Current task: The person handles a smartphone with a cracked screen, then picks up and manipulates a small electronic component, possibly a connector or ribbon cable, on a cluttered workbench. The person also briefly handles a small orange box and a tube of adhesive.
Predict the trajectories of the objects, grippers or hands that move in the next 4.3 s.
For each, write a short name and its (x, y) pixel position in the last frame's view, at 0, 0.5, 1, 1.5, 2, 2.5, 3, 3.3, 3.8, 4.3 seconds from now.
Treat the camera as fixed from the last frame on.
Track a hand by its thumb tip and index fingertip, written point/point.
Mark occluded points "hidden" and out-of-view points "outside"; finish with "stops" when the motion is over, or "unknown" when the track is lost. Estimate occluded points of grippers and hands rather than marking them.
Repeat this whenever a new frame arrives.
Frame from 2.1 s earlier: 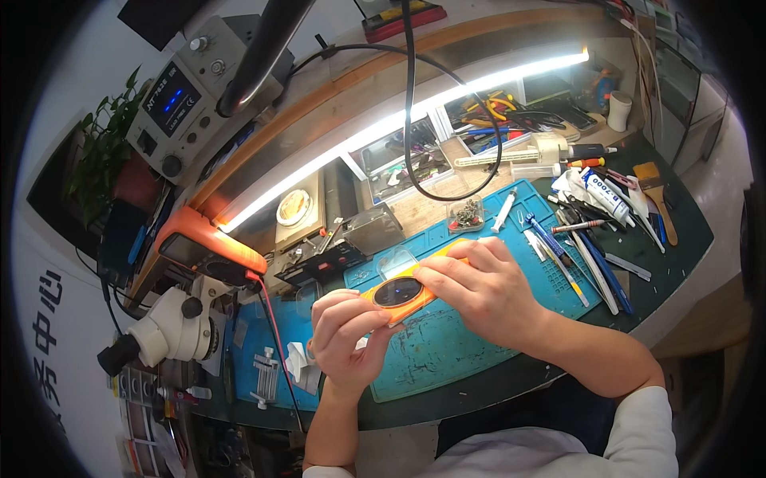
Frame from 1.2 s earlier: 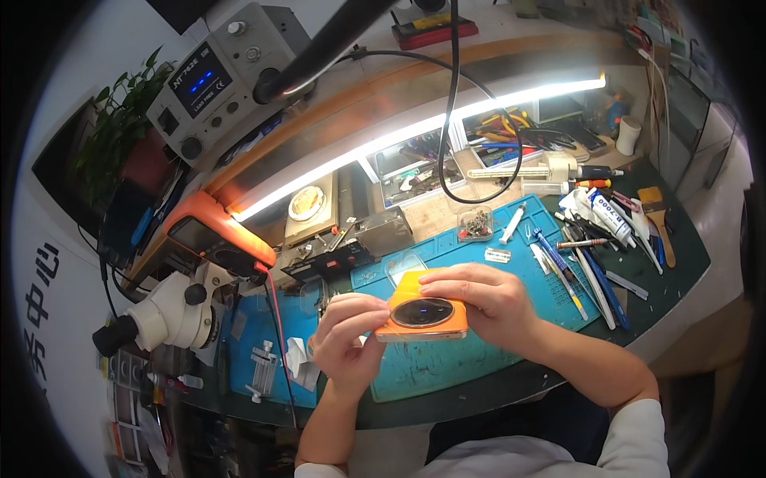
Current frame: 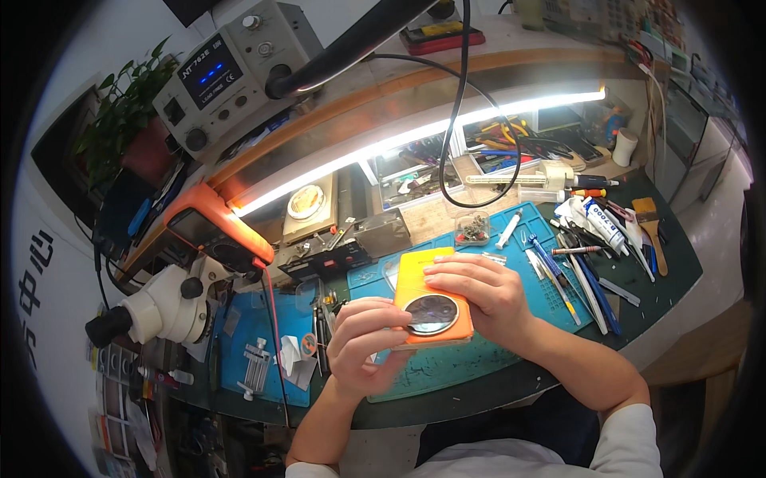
orange smartphone wrapped in rubber bands: (431, 294) (423, 298) (425, 295) (401, 295) (412, 300) (407, 302) (424, 299) (439, 290) (446, 286) (445, 287)
left hand: (424, 343)/(410, 334) (433, 348)/(426, 337) (431, 341)/(425, 333) (365, 322)/(334, 307) (376, 300)/(375, 293) (403, 319)/(407, 310) (409, 329)/(374, 319) (402, 321)/(389, 314) (423, 327)/(401, 315) (419, 324)/(398, 316)
right hand: (445, 294)/(432, 281) (443, 301)/(429, 288) (444, 302)/(429, 288) (448, 299)/(450, 281) (452, 298)/(449, 287) (450, 306)/(443, 292) (447, 308)/(436, 294) (449, 305)/(439, 288) (446, 308)/(432, 289) (445, 308)/(429, 290)

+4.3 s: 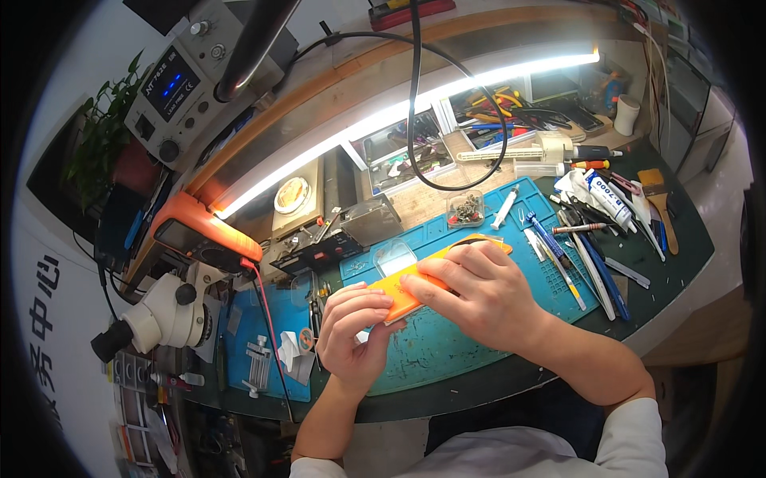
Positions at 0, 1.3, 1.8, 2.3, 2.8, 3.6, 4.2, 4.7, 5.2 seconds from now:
orange smartphone wrapped in rubber bands: (433, 276) (428, 278) (399, 295) (441, 322) (415, 288) (454, 319) (412, 293) stops
left hand: (407, 317)/(384, 310) (411, 328)/(379, 317) (405, 315)/(370, 274) (404, 286)/(422, 285) (397, 281)/(418, 272) (415, 287)/(482, 299) (369, 277)/(430, 275) (372, 280)/(431, 281) (359, 282)/(434, 272)
right hand: (435, 298)/(415, 281) (433, 300)/(417, 283) (423, 314)/(409, 285) (436, 220)/(437, 191) (419, 226)/(422, 230) (426, 291)/(413, 266) (447, 229)/(435, 236) (441, 243)/(428, 244) (444, 241)/(429, 239)

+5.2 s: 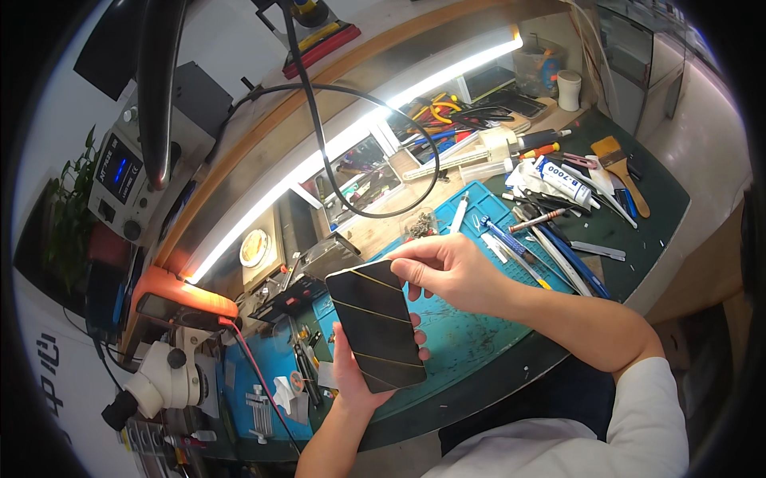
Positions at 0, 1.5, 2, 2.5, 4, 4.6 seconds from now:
left hand: (328, 321)/(397, 297) (343, 315)/(385, 289) (340, 317)/(379, 291) (341, 314)/(381, 288) (319, 318)/(369, 286) (311, 323)/(380, 288)
right hand: (395, 269)/(383, 269) (405, 313)/(380, 276) (395, 299)/(386, 289) (395, 323)/(381, 284) (407, 300)/(380, 272) (408, 292)/(382, 266)

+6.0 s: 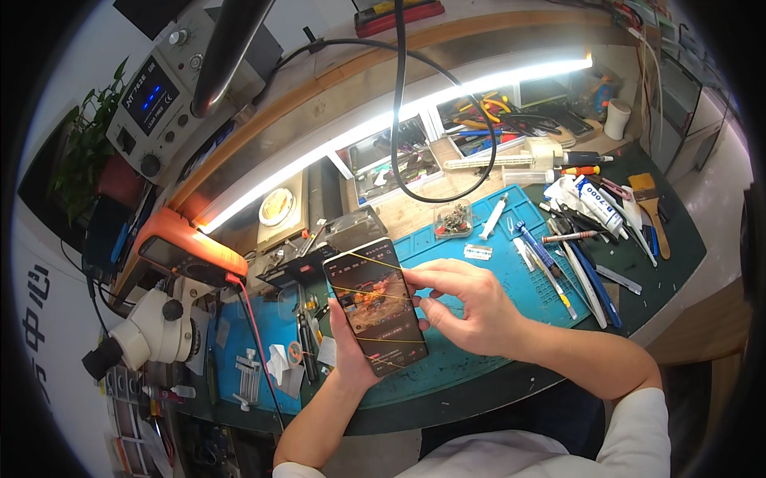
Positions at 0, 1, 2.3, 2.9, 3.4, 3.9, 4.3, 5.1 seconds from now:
left hand: (320, 297)/(397, 276) (322, 295)/(397, 275) (330, 295)/(405, 277) (328, 304)/(408, 281) stops
right hand: (425, 305)/(407, 275) (427, 307)/(408, 274) (440, 279)/(414, 252) stops

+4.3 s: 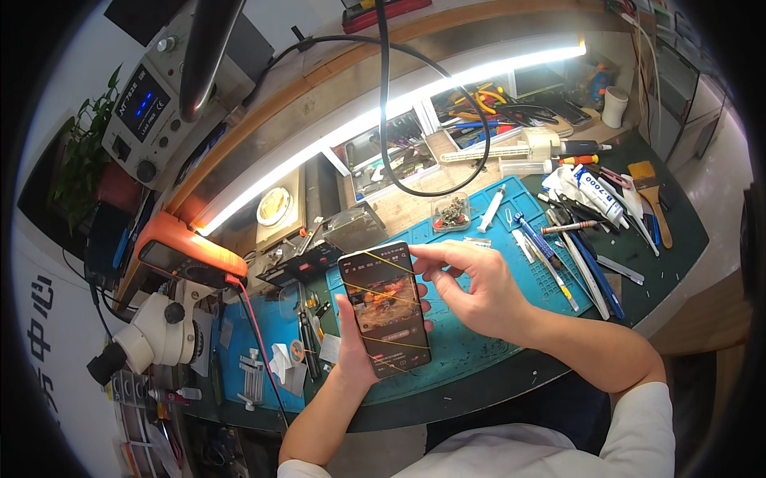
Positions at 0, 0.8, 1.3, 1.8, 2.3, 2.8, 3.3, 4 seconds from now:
right hand: (438, 273)/(412, 248) (437, 274)/(410, 247) (437, 273)/(410, 248) (437, 274)/(410, 249) (437, 271)/(414, 250) (409, 321)/(399, 251) (414, 283)/(405, 270) (414, 338)/(399, 262)

